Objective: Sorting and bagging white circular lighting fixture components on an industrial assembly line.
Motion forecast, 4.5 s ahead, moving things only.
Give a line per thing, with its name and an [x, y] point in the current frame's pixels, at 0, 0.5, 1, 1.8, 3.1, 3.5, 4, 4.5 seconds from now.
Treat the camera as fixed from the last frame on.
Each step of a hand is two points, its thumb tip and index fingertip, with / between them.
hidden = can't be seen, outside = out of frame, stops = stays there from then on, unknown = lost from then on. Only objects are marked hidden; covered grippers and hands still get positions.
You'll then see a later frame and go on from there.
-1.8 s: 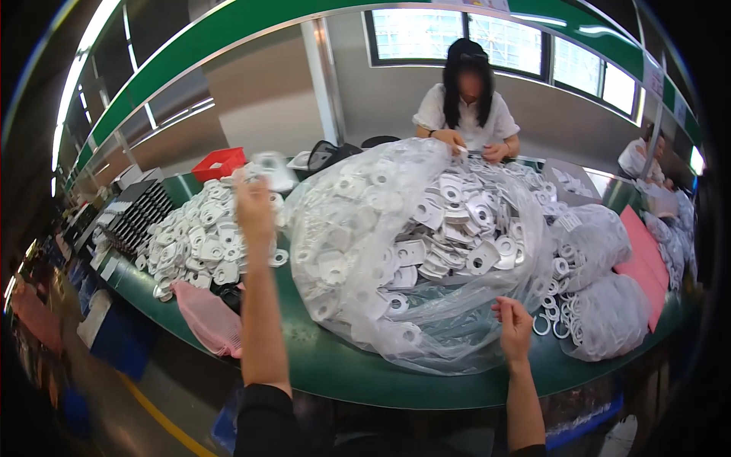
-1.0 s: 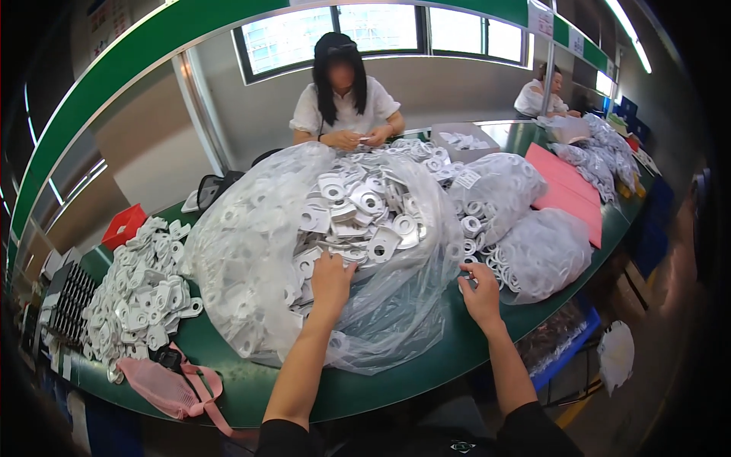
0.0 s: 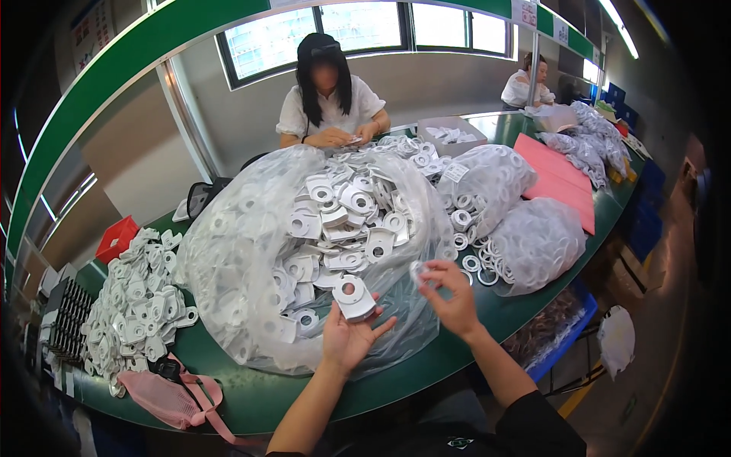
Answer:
white plastic plate with round hole: [353, 297] [378, 316] [378, 319] [387, 316] [391, 330] [379, 306] [394, 322] [382, 303]
wide white plastic ring: [419, 273] [373, 306] [374, 308] [386, 307] [394, 321] [373, 299] [392, 322] [377, 294]
thin white plastic ring: [463, 279] [463, 279] [458, 277] [386, 305] [393, 319] [372, 298] [392, 319] [377, 293]
left hand: [337, 299]/[361, 288] [370, 319]/[381, 306] [378, 314]/[384, 303] [391, 327]/[392, 304] [382, 316]/[383, 320] [373, 312]/[375, 305] [383, 316]/[385, 324] [378, 310]/[372, 300]
right hand: [424, 288]/[425, 276] [384, 320]/[379, 308] [455, 280]/[463, 282] [400, 301]/[399, 304] [391, 306]/[391, 305] [392, 298]/[387, 294] [395, 308]/[393, 304] [391, 298]/[390, 300]

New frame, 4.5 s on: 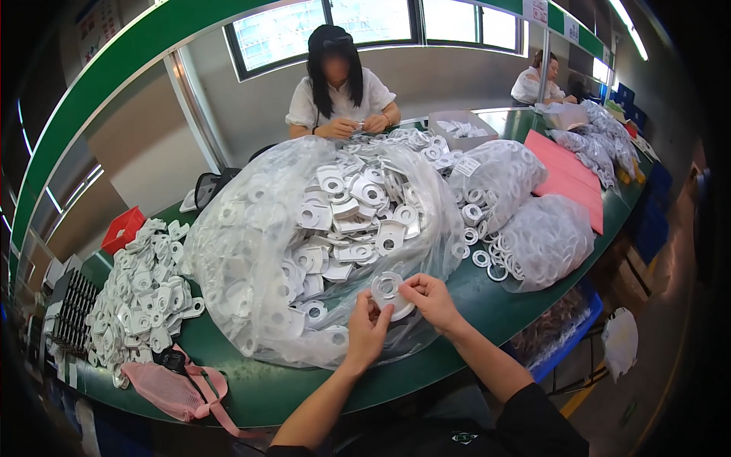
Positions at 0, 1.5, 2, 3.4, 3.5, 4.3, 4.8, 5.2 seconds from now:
white plastic plate with round hole: hidden [385, 235] [384, 276] [408, 306] [406, 306] [408, 314] [411, 328] [406, 302]
wide white plastic ring: [460, 250] hidden [457, 252] [409, 296] [406, 296] [412, 305] [416, 318] [401, 291]
thin white plastic ring: [497, 272] hidden hidden [411, 295] [407, 295] [412, 303] [416, 316] [401, 289]
left hand: [388, 302]/[382, 292] [380, 252]/[381, 250] [386, 269]/[389, 278] [415, 320]/[413, 292] [414, 319]/[410, 292] [415, 315]/[416, 301] [406, 308]/[405, 316] [391, 296]/[396, 294]
right hand: [401, 291]/[400, 293] [460, 265]/[462, 261] [460, 266]/[463, 259] [427, 292]/[421, 288] [422, 292]/[418, 287] [415, 290]/[413, 285] [414, 305]/[422, 302] [413, 283]/[408, 284]

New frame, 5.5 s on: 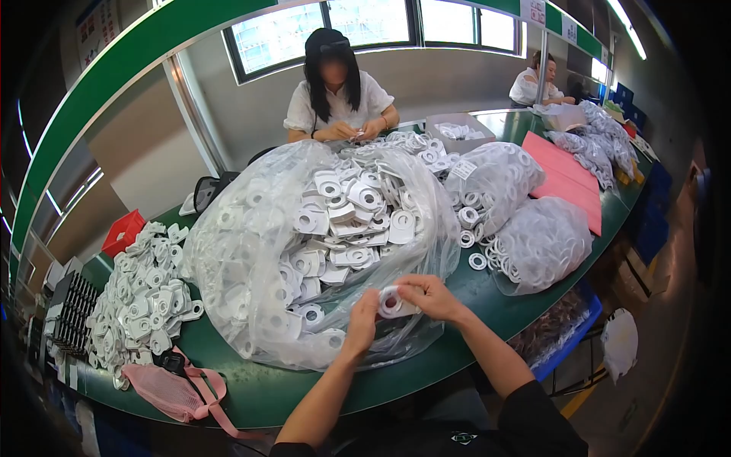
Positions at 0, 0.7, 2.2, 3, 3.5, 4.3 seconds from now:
white plastic plate with round hole: hidden hidden hidden [376, 306] [388, 315] [382, 302]
wide white plastic ring: [477, 262] [477, 262] hidden [450, 259] [385, 302] [379, 293]
left hand: [373, 292]/[386, 298] [387, 300]/[383, 298] [341, 262]/[345, 250] [391, 301]/[375, 288] [375, 296]/[395, 301] [389, 301]/[388, 292]
right hand: [401, 292]/[395, 289] [398, 295]/[399, 296] [465, 258]/[466, 246] [449, 275]/[456, 271] [450, 271]/[449, 265] [464, 252]/[460, 248]

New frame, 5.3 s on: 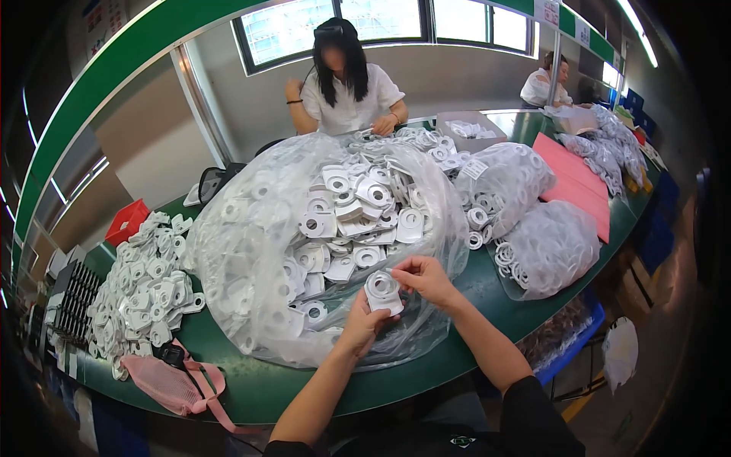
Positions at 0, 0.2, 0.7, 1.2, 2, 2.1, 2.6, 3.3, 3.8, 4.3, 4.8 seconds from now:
white plastic plate with round hole: [384, 294] [385, 297] [382, 302] [392, 312] [388, 301] [393, 303] [392, 308] [382, 293] [176, 229] hidden hidden
wide white plastic ring: [380, 284] [382, 288] [382, 292] [394, 303] [384, 300] [388, 303] [385, 307] [379, 285] [172, 223] hidden hidden
thin white plastic ring: [382, 282] [383, 286] [382, 290] [394, 302] [384, 298] [388, 300] [385, 306] [379, 284] [172, 222] hidden hidden
left hand: [392, 310]/[384, 282] [389, 312]/[387, 283] [386, 302]/[387, 286] [389, 302]/[388, 300] [372, 291]/[381, 299] [380, 296]/[383, 303] [375, 297]/[374, 303] [383, 304]/[374, 283] [180, 237]/[178, 235] [240, 234]/[238, 217] [321, 236]/[322, 229]
right hand: [396, 273]/[394, 273] [392, 277]/[393, 278] [389, 281]/[389, 280] [393, 290]/[395, 293] [390, 287]/[382, 285] [393, 291]/[385, 288] [389, 295]/[386, 292] [385, 290]/[388, 282] [404, 274]/[399, 278] [405, 269]/[402, 271] [481, 239]/[481, 232]

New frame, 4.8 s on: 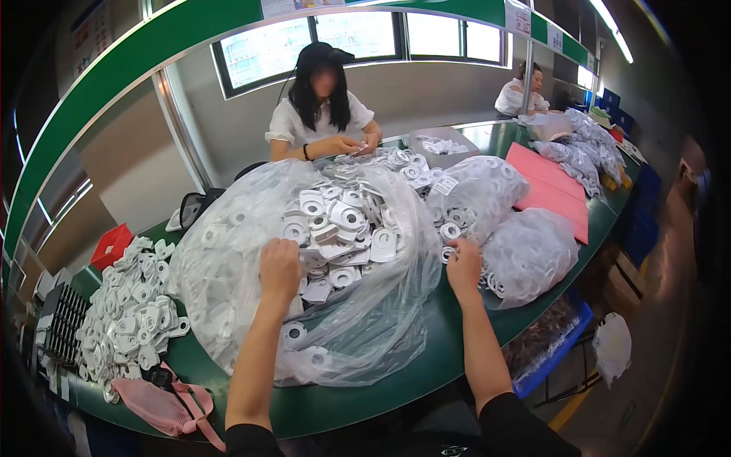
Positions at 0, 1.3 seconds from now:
wide white plastic ring: [450, 254] [366, 314]
left hand: [297, 258]/[298, 251] [361, 315]/[369, 311]
right hand: [456, 252]/[455, 245] [478, 261]/[477, 258]

